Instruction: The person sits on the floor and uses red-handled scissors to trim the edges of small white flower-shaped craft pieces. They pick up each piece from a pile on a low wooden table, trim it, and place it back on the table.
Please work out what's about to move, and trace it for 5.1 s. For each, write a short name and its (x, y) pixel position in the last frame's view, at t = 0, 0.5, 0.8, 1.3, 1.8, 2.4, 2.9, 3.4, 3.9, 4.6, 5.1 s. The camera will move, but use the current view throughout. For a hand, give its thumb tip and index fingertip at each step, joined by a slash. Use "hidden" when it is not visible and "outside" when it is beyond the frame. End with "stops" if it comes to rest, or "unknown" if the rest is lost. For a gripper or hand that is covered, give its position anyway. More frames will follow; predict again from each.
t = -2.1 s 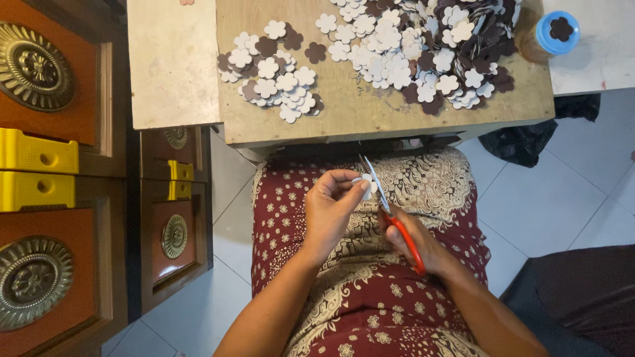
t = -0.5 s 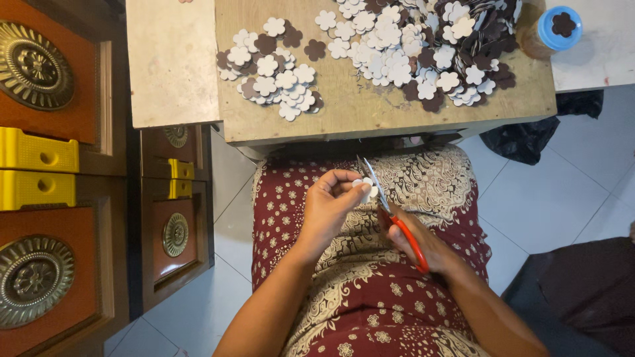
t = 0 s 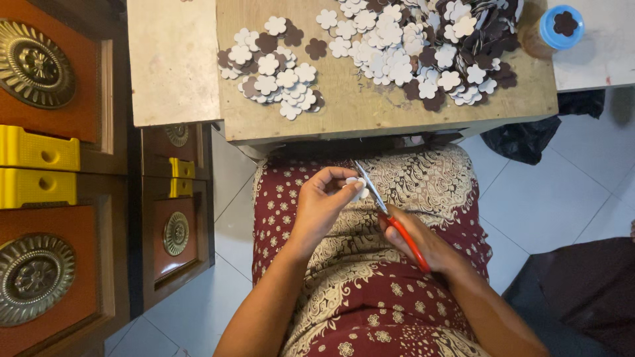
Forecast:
white flower-shaped piece: (357, 185) (355, 179) (357, 180) (359, 181) (357, 181) (356, 180) (352, 177) (352, 175) (351, 174) (359, 177) (377, 182)
left hand: (357, 185)/(355, 176) (361, 182)/(352, 163) (363, 184)/(353, 167) (365, 185)/(357, 170) (363, 185)/(357, 173) (360, 184)/(353, 169) (355, 181)/(347, 167) (353, 179)/(344, 164) (349, 177)/(339, 162) (360, 180)/(354, 165) (377, 189)/(375, 188)
right hand: (391, 231)/(387, 234) (389, 226)/(375, 216) (391, 229)/(376, 213) (394, 230)/(378, 220) (394, 231)/(380, 221) (393, 229)/(389, 231) (392, 230)/(390, 234) (390, 228)/(391, 235) (388, 231)/(391, 237) (392, 228)/(384, 228) (400, 229)/(380, 215)

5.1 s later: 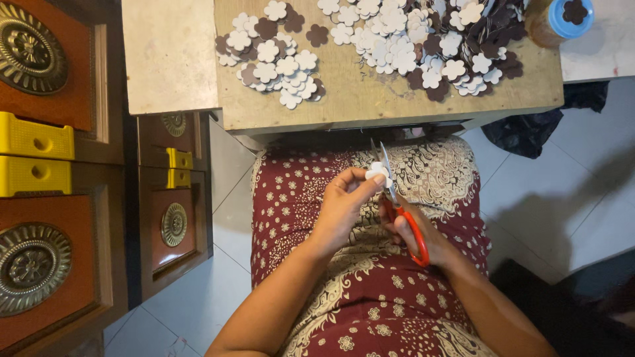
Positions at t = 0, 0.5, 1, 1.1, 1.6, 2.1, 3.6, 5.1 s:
white flower-shaped piece: (378, 174) (380, 174) (374, 174) (373, 173) (371, 178) (368, 179) (362, 174) (363, 171)
left hand: (378, 180)/(376, 179) (380, 180)/(374, 182) (373, 178)/(370, 178) (372, 176)/(368, 175) (371, 175)/(372, 171) (369, 178)/(369, 172) (368, 177)/(362, 166) (365, 174)/(360, 163)
right hand: (401, 221)/(380, 207) (402, 223)/(384, 215) (403, 223)/(388, 217) (403, 222)/(389, 218) (400, 224)/(381, 206) (398, 223)/(383, 220) (398, 218)/(384, 208) (401, 222)/(384, 215)

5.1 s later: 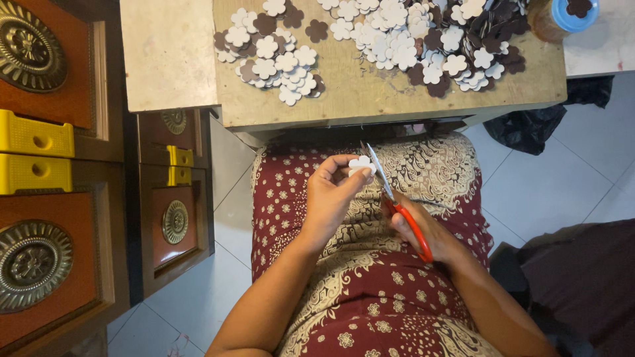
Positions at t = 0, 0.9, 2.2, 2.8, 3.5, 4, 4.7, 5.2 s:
white flower-shaped piece: (362, 168) (363, 168) (357, 165) (370, 169) (377, 172) (373, 173) (373, 177) (367, 177)
left hand: (365, 171)/(360, 160) (365, 172)/(360, 162) (352, 167)/(347, 154) (370, 174)/(365, 158) (378, 177)/(373, 174) (371, 171)/(370, 166) (372, 175)/(370, 167) (366, 172)/(366, 164)
right hand: (401, 219)/(384, 212) (397, 220)/(382, 212) (397, 224)/(396, 227) (400, 219)/(385, 213) (400, 220)/(383, 205) (399, 219)/(384, 211) (400, 219)/(387, 214) (401, 221)/(393, 221)

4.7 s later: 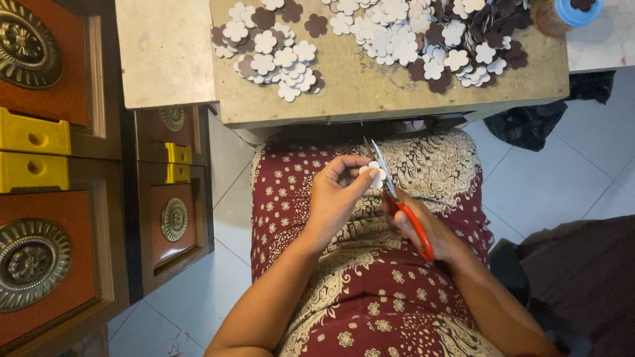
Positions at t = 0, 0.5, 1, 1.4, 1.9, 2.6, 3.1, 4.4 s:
white flower-shaped piece: (373, 175) (367, 174) (354, 169) (358, 165) stops
left hand: (371, 172)/(370, 164) (366, 169)/(366, 161) (358, 171)/(347, 140) (363, 169)/(353, 147) (365, 171)/(357, 150) (363, 173)/(356, 153) (359, 171)/(353, 151) (360, 167)/(353, 152)

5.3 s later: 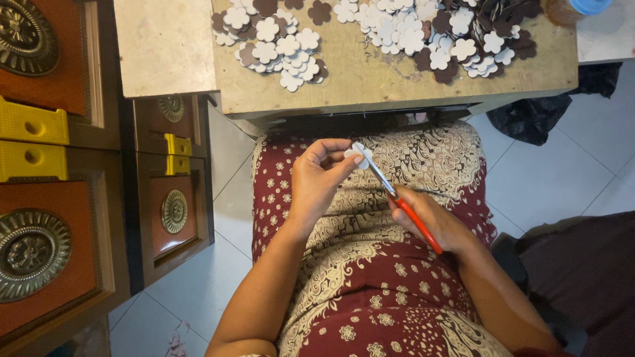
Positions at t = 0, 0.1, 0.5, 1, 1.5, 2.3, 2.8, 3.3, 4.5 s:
white flower-shaped piece: (358, 156) (358, 156) (357, 154) (376, 161) (380, 161) (378, 160) (373, 160) (360, 153) (363, 155)
left hand: (358, 158)/(349, 144) (357, 158)/(348, 144) (358, 155)/(353, 146) (377, 167)/(371, 159) (383, 165)/(380, 169) (380, 165)/(378, 164) (373, 164)/(372, 162) (362, 158)/(363, 151) (367, 163)/(368, 157)
right hand: (396, 213)/(398, 216) (396, 214)/(397, 216) (396, 208)/(398, 216) (403, 210)/(382, 194) (401, 209)/(383, 198) (403, 210)/(388, 203) (404, 210)/(390, 206) (398, 208)/(384, 203) (402, 208)/(393, 209)

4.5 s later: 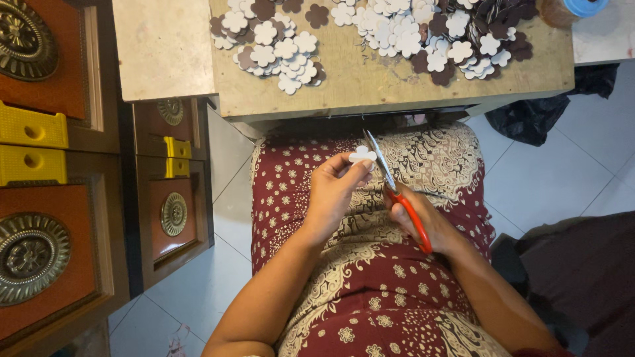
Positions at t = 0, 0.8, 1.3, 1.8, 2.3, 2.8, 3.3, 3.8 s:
white flower-shaped piece: (362, 157) (356, 153) (359, 156) (358, 157) (358, 157) (354, 154) (367, 162) (373, 170)
left hand: (366, 165)/(367, 158) (361, 159)/(355, 140) (365, 162)/(354, 147) (362, 164)/(353, 147) (362, 164)/(352, 148) (356, 158)/(356, 145) (361, 162)/(363, 153) (369, 166)/(367, 164)
right hand: (401, 210)/(392, 210) (392, 209)/(382, 204) (395, 211)/(382, 204) (393, 211)/(386, 207) (394, 211)/(390, 211) (400, 210)/(386, 210) (403, 205)/(380, 202) (405, 213)/(381, 189)

